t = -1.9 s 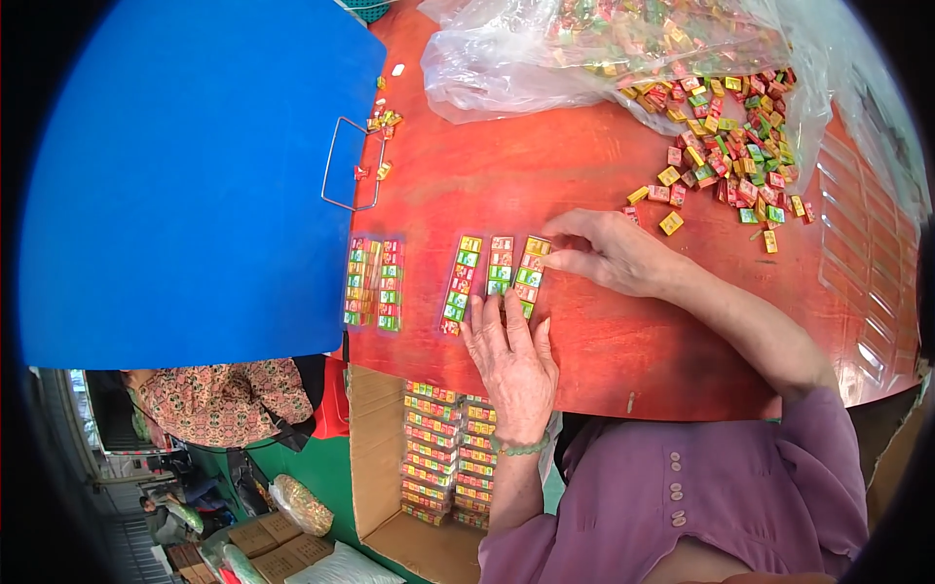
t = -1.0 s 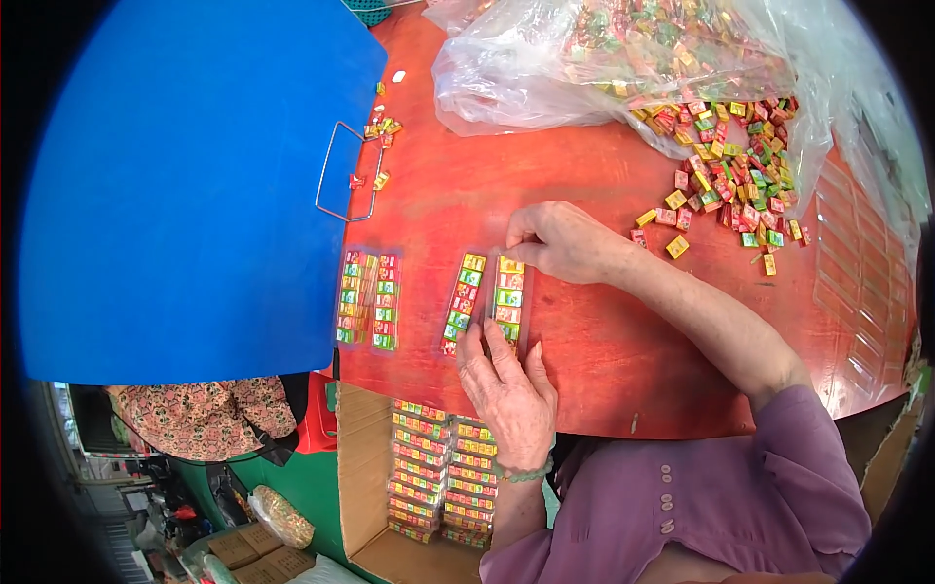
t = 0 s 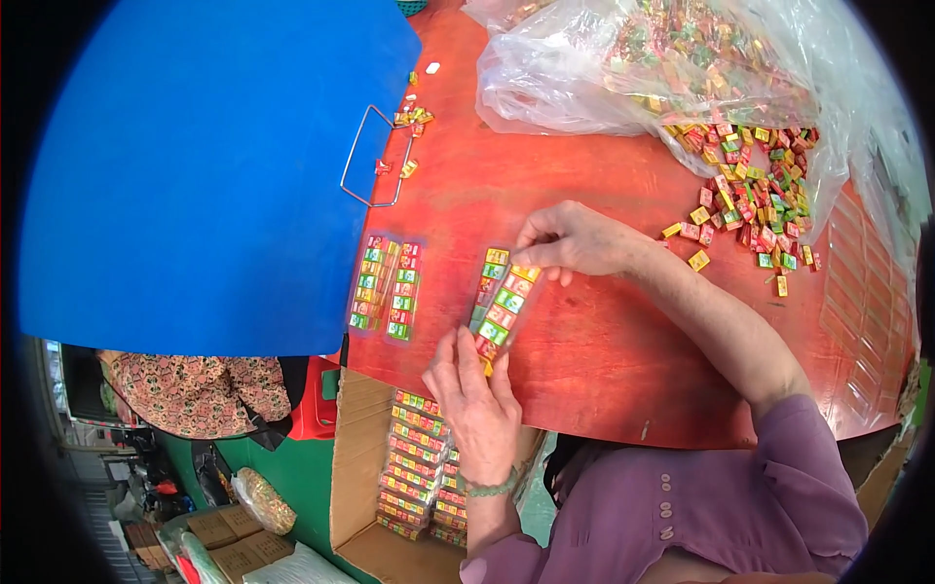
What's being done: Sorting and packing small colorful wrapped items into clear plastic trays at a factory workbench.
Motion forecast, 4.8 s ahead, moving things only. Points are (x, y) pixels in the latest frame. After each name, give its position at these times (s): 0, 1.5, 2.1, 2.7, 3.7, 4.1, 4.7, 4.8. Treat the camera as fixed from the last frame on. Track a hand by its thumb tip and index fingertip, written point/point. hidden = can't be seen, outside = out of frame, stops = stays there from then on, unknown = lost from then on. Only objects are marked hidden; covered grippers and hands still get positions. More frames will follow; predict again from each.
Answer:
filled clear candy tray: (504, 312) (402, 291) (400, 290) (399, 291) (385, 292) (413, 289) stops
pile of colorful wrapped candies: (752, 207) (752, 207) (752, 207) (752, 207) (752, 207) (752, 207) (710, 242) (714, 264)
left hand: (499, 357)/(463, 327) (369, 305)/(337, 282) (366, 298)/(351, 282) (372, 297)/(341, 279) (384, 304)/(347, 277) (447, 292)/(387, 256) (687, 249)/(662, 191) (697, 261)/(681, 197)
right hand: (514, 261)/(521, 263) (397, 241)/(407, 244) (399, 243)/(414, 239) (397, 242)/(414, 238) (367, 251)/(385, 249) (543, 241)/(565, 217) (684, 255)/(700, 211) (692, 242)/(705, 199)

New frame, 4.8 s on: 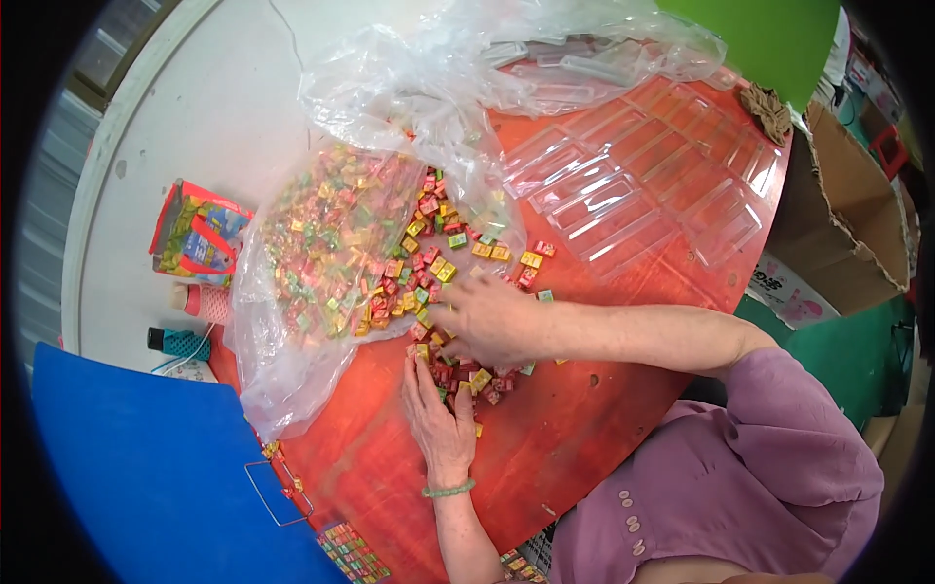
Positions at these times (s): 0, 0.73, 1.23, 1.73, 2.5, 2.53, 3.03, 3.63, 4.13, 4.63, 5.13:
pile of colorful wrapped candies: (470, 374) (487, 361) stops
right hand: (455, 365)/(435, 324) (503, 292)/(503, 261) (496, 281)/(473, 265) (510, 240)/(496, 229) (500, 300)/(482, 293) (501, 299)/(484, 291) (502, 291)/(497, 283) (497, 249)/(479, 240) (486, 239)/(489, 231) (521, 282)/(517, 275) (542, 311)/(544, 305)

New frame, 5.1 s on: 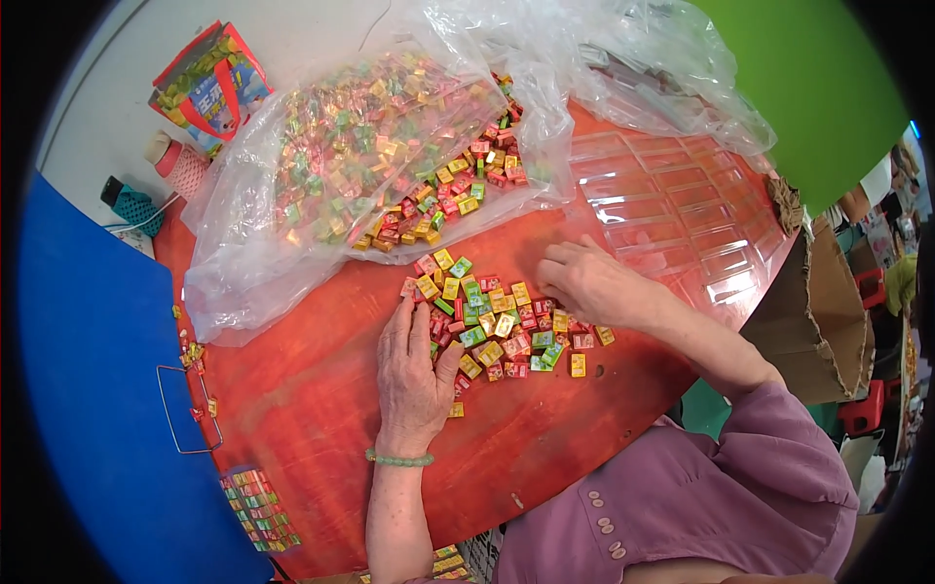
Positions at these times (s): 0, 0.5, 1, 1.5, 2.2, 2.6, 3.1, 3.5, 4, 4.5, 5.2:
large clear plastic bag of candies: (374, 161) (374, 161) (374, 161) (354, 165) (365, 153) (365, 153) (365, 153) (365, 153) (366, 152) (359, 148) (360, 146)
pile of colorful wrapped candies: (494, 321) (494, 321) (494, 321) (494, 321) (477, 305) (465, 297) (462, 314) (472, 288) stops
left hand: (464, 344)/(420, 302) (459, 344)/(417, 302) (464, 349)/(419, 309) (463, 338)/(403, 291) (460, 340)/(383, 289) (458, 341)/(384, 289) (456, 347)/(379, 296) stops
right hand: (554, 293)/(559, 287) (732, 323)/(727, 304) (474, 154)/(476, 123) (437, 124)/(432, 104) (412, 192)/(407, 154) (433, 235)/(428, 199) (436, 282)/(413, 245) (492, 172)/(500, 157) (518, 119)/(551, 74) (458, 121)/(450, 109) (522, 104)/(538, 67)

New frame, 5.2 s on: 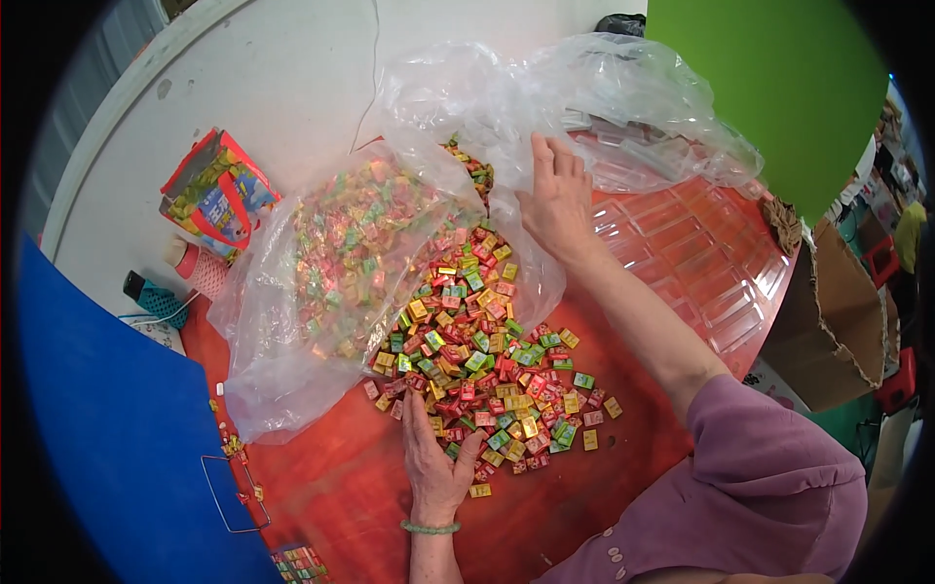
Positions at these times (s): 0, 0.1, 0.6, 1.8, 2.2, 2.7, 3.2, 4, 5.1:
large clear plastic bag of candies: (373, 255) (373, 255) (372, 256) (389, 266) stops
pile of colorful wrapped candies: (489, 380) (489, 380) (489, 380) (487, 380) (495, 390) (512, 396) (514, 403) (520, 418) (520, 418)
right hand: (516, 192)/(526, 152) (490, 211)/(509, 157) (517, 207)/(522, 190) (530, 430)/(508, 411) (557, 464)/(540, 453) (594, 471)/(580, 449) (606, 461)/(594, 438) (621, 459)/(613, 449) (615, 480)/(607, 458)

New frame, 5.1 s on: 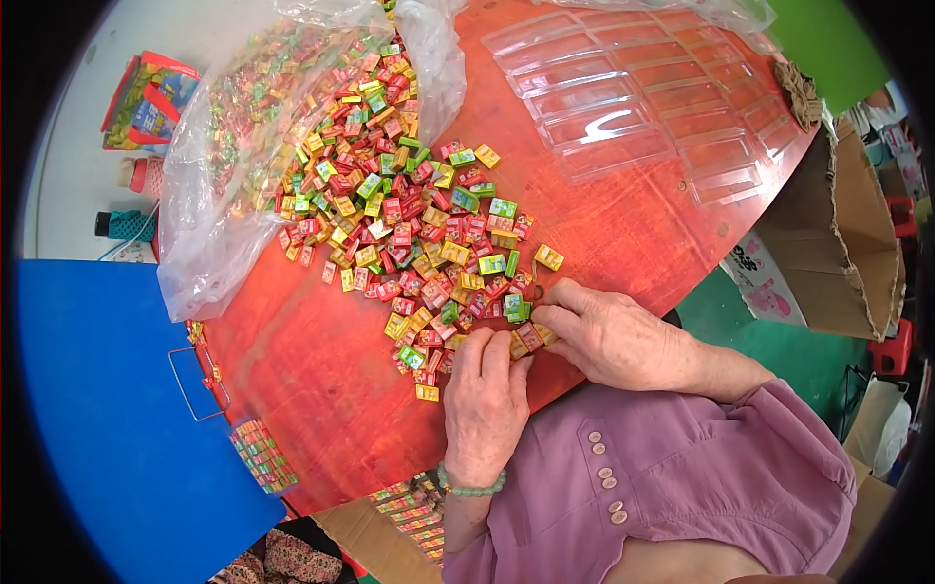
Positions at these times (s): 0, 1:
left hand: (515, 359)/(503, 332) (533, 373)/(514, 349)
right hand: (551, 349)/(541, 318) (552, 369)/(547, 347)

